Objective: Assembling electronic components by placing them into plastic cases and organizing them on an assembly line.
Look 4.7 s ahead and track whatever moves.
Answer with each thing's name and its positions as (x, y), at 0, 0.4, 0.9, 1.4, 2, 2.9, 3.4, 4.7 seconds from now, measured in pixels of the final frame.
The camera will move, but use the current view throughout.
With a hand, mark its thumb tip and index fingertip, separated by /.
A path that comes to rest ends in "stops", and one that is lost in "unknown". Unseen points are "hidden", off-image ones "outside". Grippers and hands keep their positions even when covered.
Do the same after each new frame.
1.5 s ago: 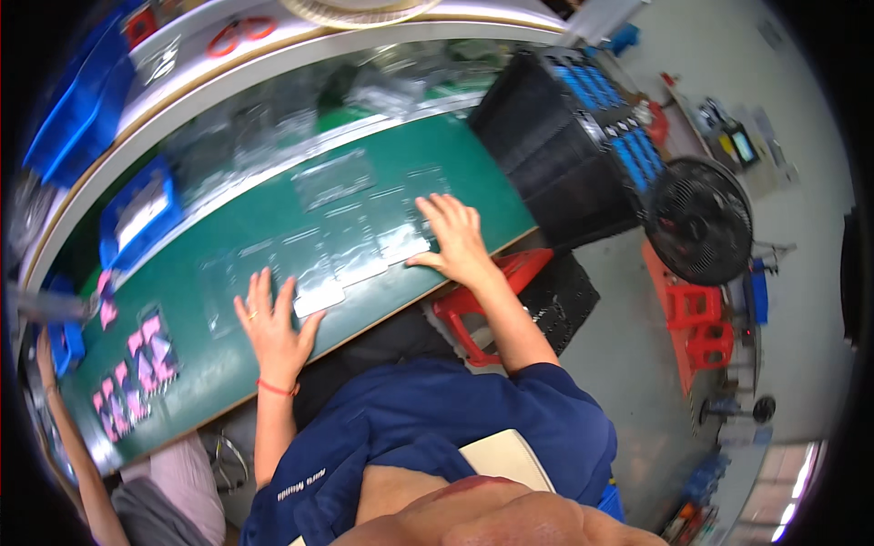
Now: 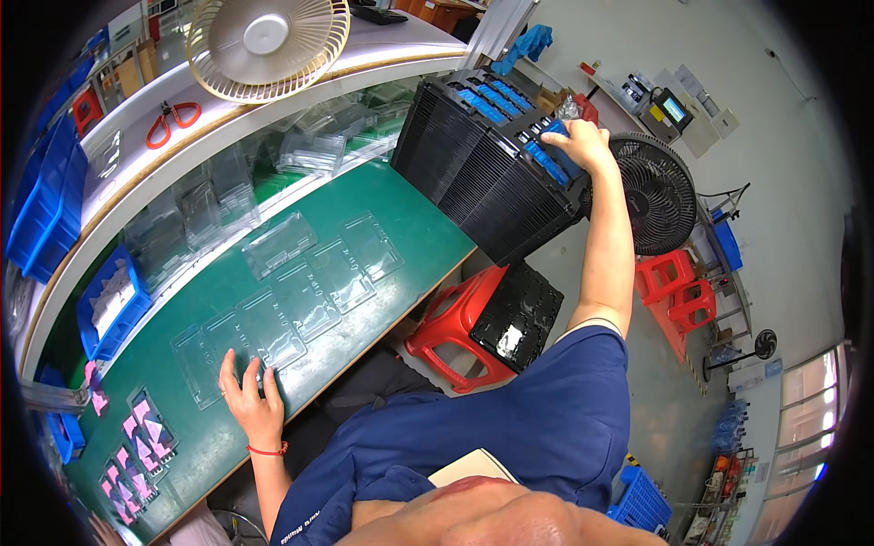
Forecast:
black and blue battery: hidden hidden hidden hidden hidden hidden (241, 386) (196, 372)
black and blue battery: hidden hidden hidden hidden hidden hidden (232, 391) (229, 348)
black and blue battery: (556, 136) (541, 146) (507, 83) (498, 76) (470, 84) (380, 170) (212, 418) (210, 418)
left hand: (265, 372)/(254, 362) (263, 374)/(255, 368) (255, 377)/(251, 374) (255, 377)/(251, 375) (254, 378)/(251, 374) (290, 367)/(282, 354) (253, 401)/(231, 378) (253, 397)/(226, 383)
right hand: (538, 141)/(562, 141) (523, 158)/(540, 152) (489, 93)/(511, 84) (481, 92)/(508, 83) (456, 100)/(489, 85) (365, 156)/(378, 149) (241, 378)/(226, 364) (237, 366)/(215, 334)

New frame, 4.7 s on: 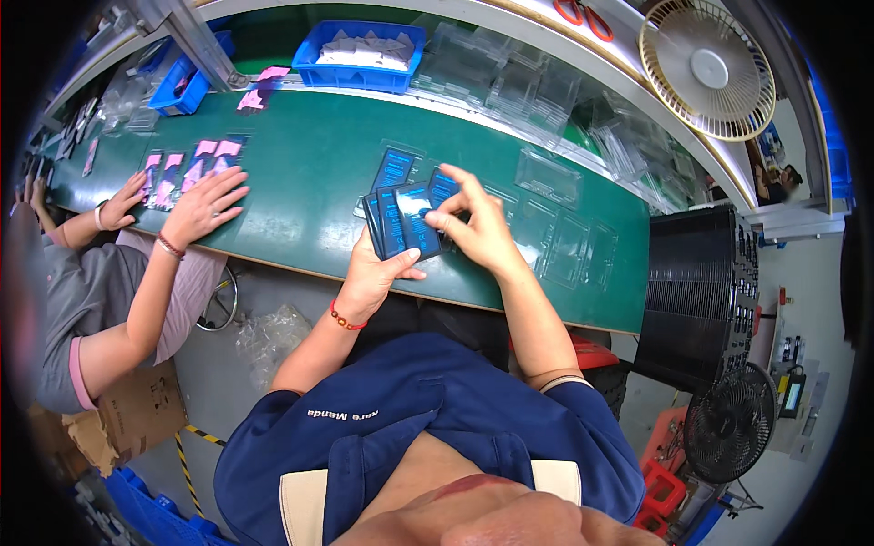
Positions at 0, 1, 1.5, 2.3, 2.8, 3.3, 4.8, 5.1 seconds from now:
black and blue battery: (418, 221) (481, 224) (481, 224) (481, 224) (481, 224) (481, 224) (481, 224) hidden
black and blue battery: (392, 222) (528, 236) (459, 203) stops
black and blue battery: hidden (450, 231) (572, 245) (501, 226) stops
black and blue battery: (376, 225) (441, 235) (466, 240) (604, 261) (543, 231) stops
bunch of white paper pieces: hidden hidden hidden hidden hidden (380, 58) (337, 135) (289, 178)
left hand: (414, 248)/(400, 212) (460, 256)/(458, 223) (480, 257)/(477, 230) (472, 229)/(465, 182) (423, 220)/(399, 174) (386, 63)/(368, 50) (346, 138)/(343, 122) (289, 177)/(291, 165)
right hand: (431, 215)/(441, 174) (527, 235)/(547, 207) (570, 243)/(589, 219) (602, 257)/(617, 247) (544, 236)/(564, 221) (534, 227)/(553, 212) (363, 143)/(376, 129) (309, 168)/(310, 163)

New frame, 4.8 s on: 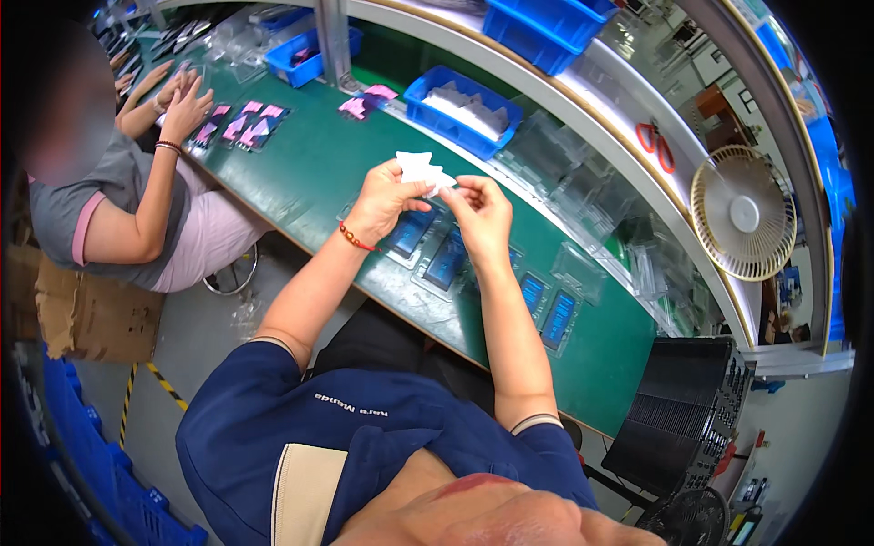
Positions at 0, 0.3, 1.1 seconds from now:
bunch of white paper pieces: (422, 173) (365, 191) (352, 206)
left hand: (429, 180)/(430, 164) (366, 190)/(371, 180) (362, 208)/(358, 194)
right hand: (442, 191)/(456, 182) (387, 190)/(388, 187) (409, 216)/(414, 213)

